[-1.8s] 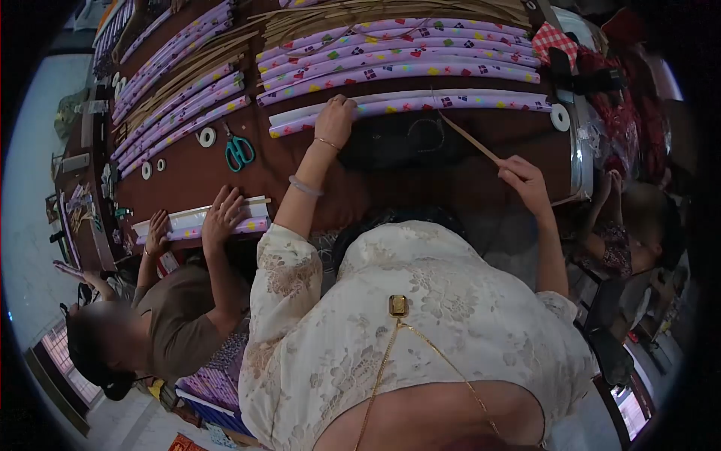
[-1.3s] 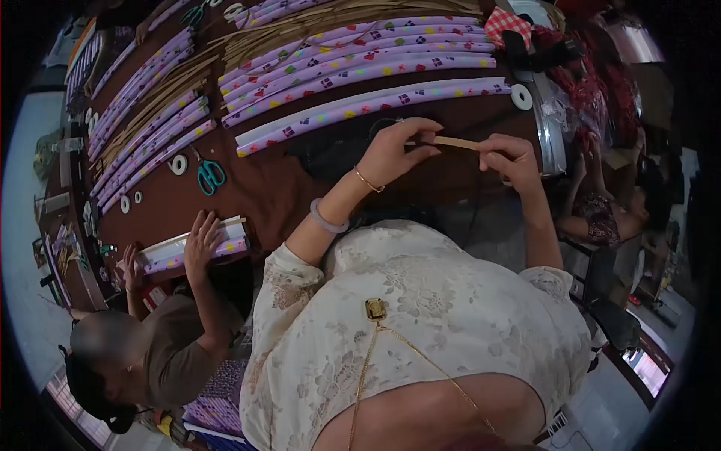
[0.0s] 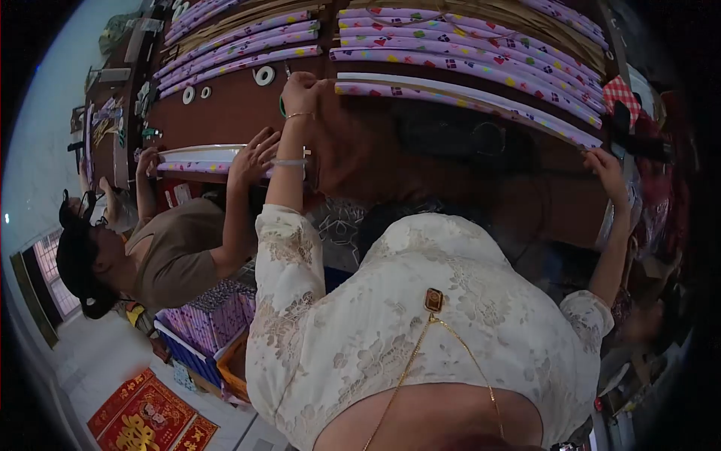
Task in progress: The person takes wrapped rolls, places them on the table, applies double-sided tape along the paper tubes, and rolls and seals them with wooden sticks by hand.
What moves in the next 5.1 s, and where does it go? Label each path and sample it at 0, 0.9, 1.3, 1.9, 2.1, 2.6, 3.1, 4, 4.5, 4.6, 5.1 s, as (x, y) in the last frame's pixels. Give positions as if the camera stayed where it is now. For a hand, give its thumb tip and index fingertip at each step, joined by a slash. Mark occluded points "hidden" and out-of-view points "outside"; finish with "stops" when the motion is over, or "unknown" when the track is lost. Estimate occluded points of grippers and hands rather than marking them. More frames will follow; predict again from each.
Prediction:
thin brown strip: (473, 99) (472, 96) (471, 91) (472, 93) (472, 93) (471, 94) (472, 96) (488, 98) stops
left hand: (325, 81)/(312, 78) (337, 81)/(325, 75) (337, 78)/(323, 72) stops
right hand: (590, 154)/(585, 156) (597, 151)/(596, 150) (596, 148)/(595, 146) (596, 147)/(593, 142) (597, 143)/(595, 139) (597, 141)/(594, 138) (597, 144)/(594, 141) (604, 153)/(607, 155) stops

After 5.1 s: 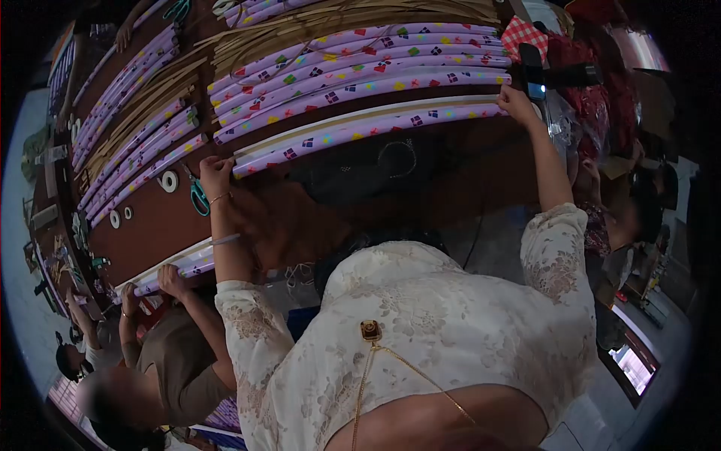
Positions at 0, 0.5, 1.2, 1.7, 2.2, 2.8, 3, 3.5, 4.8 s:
thin brown strip: (366, 114) (365, 114) (359, 117) (368, 114) (369, 113) (370, 114) (373, 115) (377, 113) (385, 113)
right hand: (498, 101)/(504, 100) (497, 100)/(501, 97) (496, 97)/(501, 94) (497, 95)/(500, 90) (497, 95)/(500, 90) (499, 103)/(505, 93) (499, 105)/(506, 96) (510, 102)/(510, 98) (517, 104)/(519, 99)

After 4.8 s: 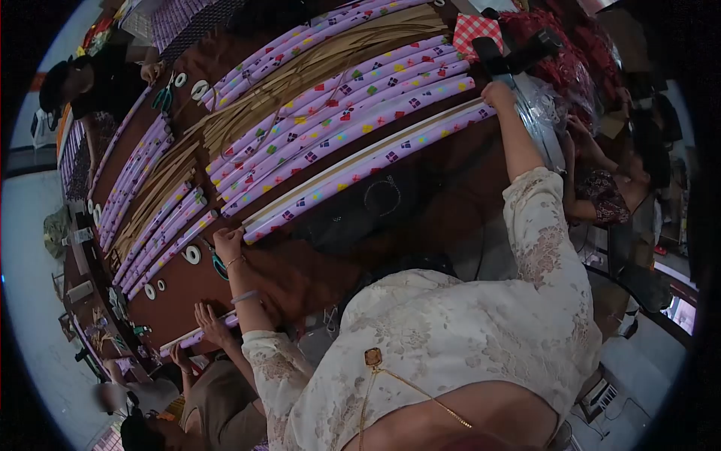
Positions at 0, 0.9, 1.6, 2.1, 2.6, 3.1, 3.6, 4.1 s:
thin brown strip: (360, 156) (352, 158) (347, 161) (342, 160) (327, 170) (330, 169) (343, 162) (347, 160)
purple patterned paper roll: (365, 167) (365, 167) (357, 164) (355, 161) (346, 165) (345, 165) (356, 163) (357, 164)
left hand: (242, 227)/(227, 230) (239, 227)/(226, 229) (239, 226)/(228, 228) (242, 224)/(225, 230) (269, 201)/(261, 199) (252, 208)/(252, 209) (279, 216)/(274, 205) (274, 218)/(271, 211)
right hand: (487, 101)/(488, 95) (304, 187)/(302, 184) (372, 169)/(364, 155) (448, 131)/(435, 119) (448, 131)/(433, 119) (449, 130)/(433, 119) (446, 130)/(434, 119) (441, 131)/(434, 119)

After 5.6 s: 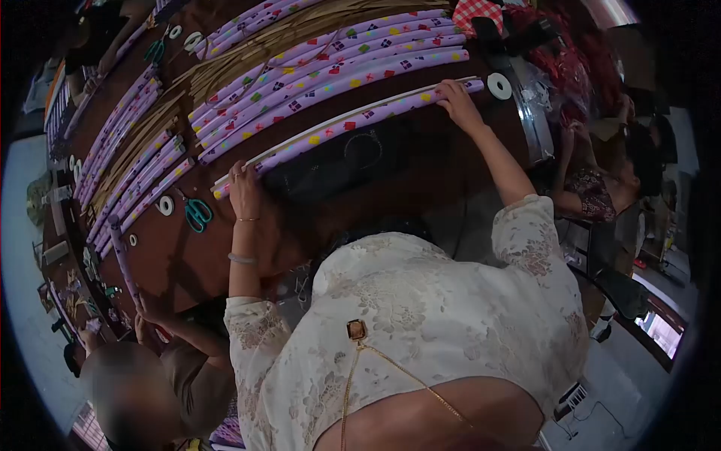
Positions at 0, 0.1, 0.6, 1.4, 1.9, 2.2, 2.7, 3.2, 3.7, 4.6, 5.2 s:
purple patterned paper roll: (344, 125) (342, 127) (335, 127) (334, 128) (333, 129) (339, 124) (353, 124) (360, 119) (360, 110) (359, 101) (350, 104)
left hand: (251, 175)/(250, 163) (252, 177)/(250, 165) (247, 170)/(246, 163) (249, 176)/(248, 163) (250, 177)/(244, 165) (252, 177)/(245, 168) (253, 179)/(248, 167) (252, 173)/(245, 158) (255, 162)/(248, 151) (249, 156)/(245, 151) (247, 155)/(243, 151)
right hand: (440, 102)/(437, 89) (441, 103)/(438, 90) (440, 100)/(436, 87) (437, 99)/(432, 86) (436, 98)/(431, 83) (436, 98)/(435, 87) (438, 107)/(436, 92) (440, 103)/(437, 86) (389, 111)/(377, 99) (409, 108)/(402, 85) unknown

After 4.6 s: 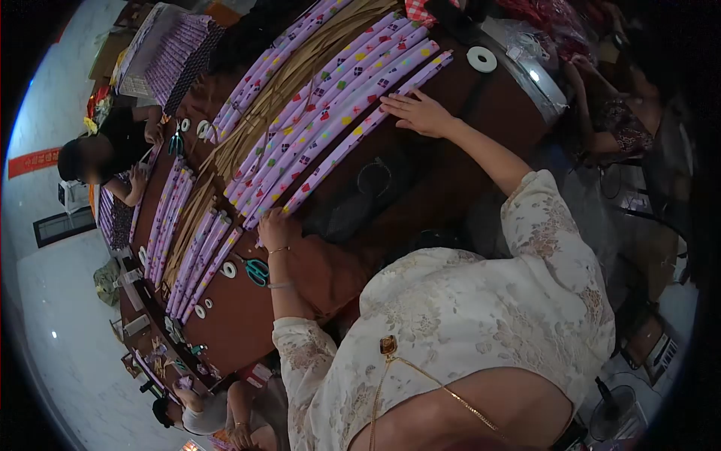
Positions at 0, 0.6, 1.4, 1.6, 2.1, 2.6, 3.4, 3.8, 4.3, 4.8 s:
purple patterned paper roll: (355, 136) (353, 139) (340, 147) (336, 151) (334, 156) (331, 159) (327, 166) (324, 168) (322, 171) (315, 173)

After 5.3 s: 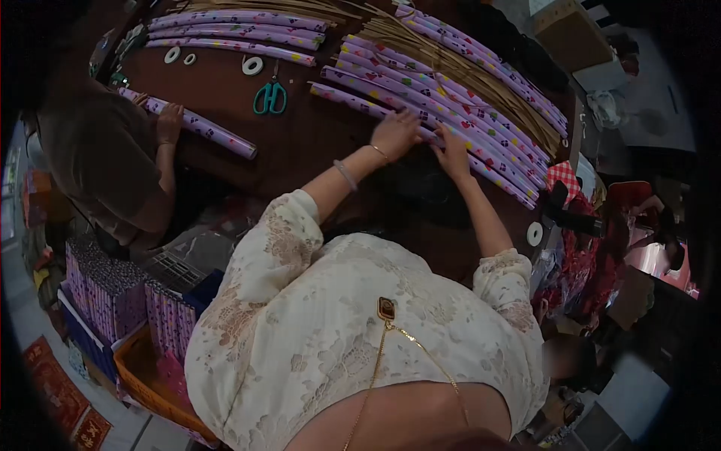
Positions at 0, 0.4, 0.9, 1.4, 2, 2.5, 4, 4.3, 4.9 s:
purple patterned paper roll: (430, 136) (429, 135) (432, 137) (434, 138) (440, 142) (444, 145) hidden hidden hidden
purple patterned paper roll: (438, 122) (438, 122) (438, 122) (438, 122) (438, 122) (438, 122) (437, 131) (425, 151) (426, 152)
left hand: (416, 138)/(415, 119) (417, 139)/(404, 114) (317, 93)/(292, 86) (334, 92)/(313, 91) (333, 92)/(322, 94) (333, 88)/(322, 96) (388, 106)/(392, 96) (373, 131)/(376, 119) (366, 128)/(382, 120)
right hand: (435, 146)/(438, 123) (439, 144)/(442, 128) (438, 147)/(444, 130) (441, 148)/(447, 132) (380, 123)/(381, 105) (453, 167)/(455, 148) (494, 172)/(501, 160) (484, 191)/(490, 180) (484, 193)/(489, 180)

